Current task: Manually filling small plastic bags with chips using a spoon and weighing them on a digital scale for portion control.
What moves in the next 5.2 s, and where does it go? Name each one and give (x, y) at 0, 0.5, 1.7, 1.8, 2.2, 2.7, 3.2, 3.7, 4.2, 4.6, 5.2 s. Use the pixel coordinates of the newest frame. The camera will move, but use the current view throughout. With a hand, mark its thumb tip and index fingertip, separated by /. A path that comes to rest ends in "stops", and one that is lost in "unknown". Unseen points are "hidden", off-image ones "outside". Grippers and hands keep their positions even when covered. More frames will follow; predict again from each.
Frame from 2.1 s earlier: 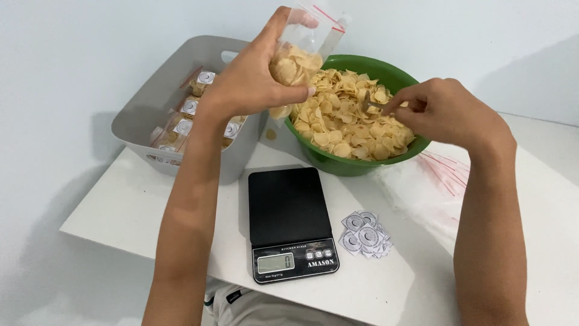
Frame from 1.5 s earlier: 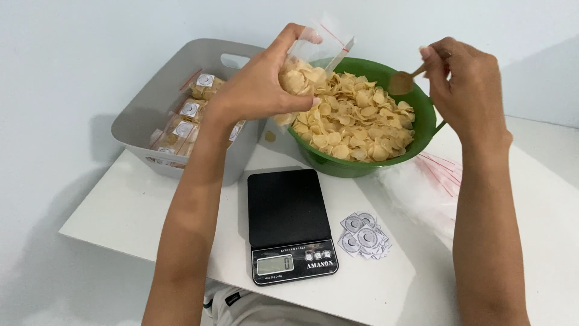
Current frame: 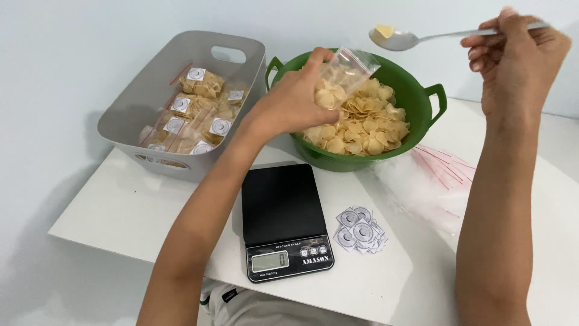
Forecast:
small clear zip bag of chips: (337, 87) (334, 81) (294, 65) (295, 65) (318, 72) (341, 77) (330, 68) (322, 62) (343, 72) (347, 76) (279, 186)
long metal spoon: (448, 35) (455, 35) (385, 83) (386, 82) (410, 54) (430, 29) (411, 64) (399, 113) (396, 130) stops
left hand: (334, 118)/(333, 62) (335, 114)/(329, 59) (302, 90)/(291, 38) (303, 90)/(292, 37) (323, 103)/(313, 51) (345, 107)/(329, 60) (340, 96)/(317, 46) (333, 87)/(309, 39) (372, 87)/(323, 38) (355, 82)/(332, 55) (277, 186)/(257, 169)
right hand: (504, 7)/(479, 31) (522, 5)/(493, 28) (410, 60)/(399, 76) (408, 61)/(399, 76) (445, 34)/(428, 49) outside/(463, 25) (426, 50)/(425, 55) (440, 132)/(443, 131) (360, 85)/(373, 73) (369, 50)/(371, 68) (293, 162)/(292, 161)

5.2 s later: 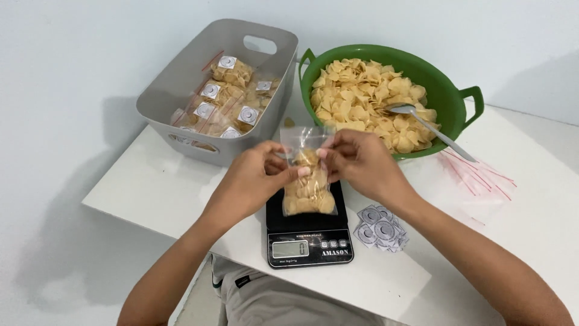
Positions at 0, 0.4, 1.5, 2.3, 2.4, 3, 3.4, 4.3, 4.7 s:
small clear zip bag of chips: (307, 176) (304, 188) (303, 188) (303, 188) (303, 188) (306, 190) (325, 167) (418, 75) (369, 44)
left hand: (308, 174)/(286, 157) (299, 180)/(285, 170) (278, 151)/(283, 139) (290, 148)/(289, 134) (296, 152)/(292, 139) (310, 149)/(301, 161) (359, 141)/(348, 151) (405, 113)/(402, 28) (381, 72)/(356, 40)
right hand: (323, 153)/(321, 152) (312, 172)/(313, 168) (406, 86)/(414, 102) (403, 97)/(411, 105) (402, 97)/(409, 109) (398, 106)/(400, 113) (380, 151)/(356, 122) (474, 40)/(482, 55) (460, 159)/(472, 139)

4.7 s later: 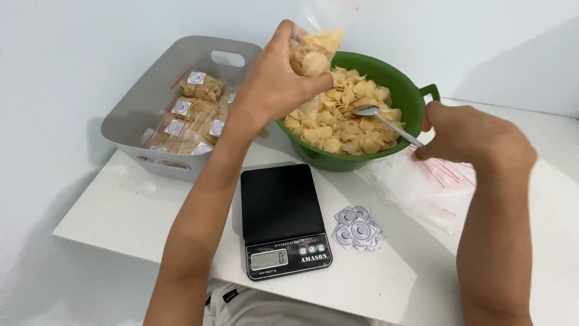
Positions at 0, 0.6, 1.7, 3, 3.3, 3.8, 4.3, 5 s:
small clear zip bag of chips: (315, 56) (303, 56) (306, 61) (304, 57) (304, 57) (315, 68) (347, 86) (325, 66)
long metal spoon: (392, 126) (376, 87) (370, 97) (370, 101) (365, 97) (394, 70) (435, 47) (390, 88)
left hand: (331, 80)/(305, 52) (320, 73)/(301, 35) (317, 80)/(303, 39) (313, 76)/(298, 38) (314, 79)/(299, 38) (324, 92)/(304, 48) (348, 117)/(333, 66) (333, 95)/(312, 44)
right hand: (418, 156)/(429, 136) (382, 70)/(381, 89) (379, 92)/(374, 97) (374, 92)/(366, 98) (373, 92)/(366, 96) (411, 67)/(396, 69) (453, 35)/(436, 49) (401, 91)/(388, 92)

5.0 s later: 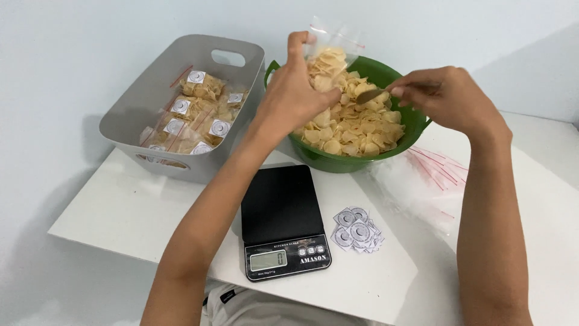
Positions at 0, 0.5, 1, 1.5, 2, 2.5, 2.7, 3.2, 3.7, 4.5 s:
small clear zip bag of chips: (327, 67) (312, 55) (343, 70) (267, 175) (274, 197) (268, 199) (268, 199) (268, 199) (268, 199) (274, 203)
long metal spoon: (391, 90) (376, 125) (366, 126) (350, 128) stops
left hand: (334, 96)/(315, 44) (320, 87)/(295, 26) (347, 123)/(327, 34) (271, 199)/(245, 146) (278, 215)/(252, 179) (252, 187)/(236, 170) (229, 172)/(229, 169) (228, 169)/(230, 169) (234, 168)/(237, 169) (273, 159)/(278, 149)
right hand: (402, 93)/(389, 94) (409, 147)/(404, 151) (339, 96)/(367, 110) (282, 186)/(280, 184) (285, 201)/(291, 189) (312, 167)/(306, 169) (350, 148)/(353, 143) (382, 140)/(379, 133) (381, 144)/(382, 144) (367, 134)/(362, 127)

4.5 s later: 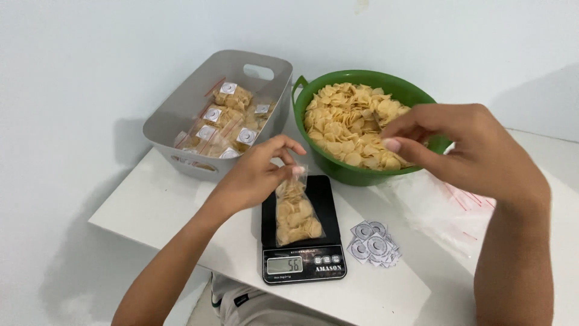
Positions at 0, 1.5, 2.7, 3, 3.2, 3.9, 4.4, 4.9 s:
small clear zip bag of chips: (296, 208) (344, 92) (343, 108) (340, 109) (340, 111) (345, 108) (337, 75) (356, 76)
long metal spoon: (380, 125) (406, 139) (414, 83) (410, 85) (403, 87) (448, 77) (414, 120) (406, 144)
left hand: (298, 167)/(302, 157) (351, 125)/(333, 80) (344, 131)/(342, 109) (343, 131)/(336, 114) (340, 133)/(338, 104) (336, 128)/(328, 115) (349, 94)/(341, 58) (363, 106)/(362, 76)
right hand: (390, 147)/(385, 141) (414, 150)/(428, 145) (455, 70)/(441, 74) (448, 62)/(428, 79) (439, 62)/(417, 82) (475, 51)/(457, 69) (433, 123)/(432, 124) (422, 159)/(433, 154)

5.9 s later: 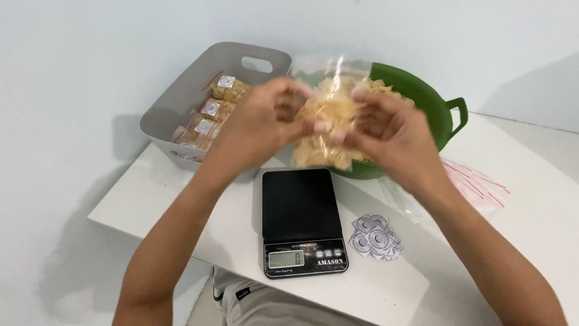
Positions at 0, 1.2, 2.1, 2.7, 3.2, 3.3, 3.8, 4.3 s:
small clear zip bag of chips: (327, 116) (294, 201) (294, 201) (294, 201) (296, 204) (297, 202) (336, 173) (383, 114)
left hand: (330, 129)/(316, 102) (278, 180)/(263, 162) (256, 160)/(259, 161) (287, 169)/(285, 162) (301, 163)/(299, 171) (308, 163)/(302, 175) (343, 126)/(342, 132) (383, 114)/(374, 7)
right hand: (343, 140)/(351, 100) (324, 178)/(332, 174) (413, 82)/(411, 107) (398, 91)/(398, 109) (380, 115)/(381, 118) (376, 124)/(373, 125) (368, 163)/(360, 156) (410, 81)/(413, 100)

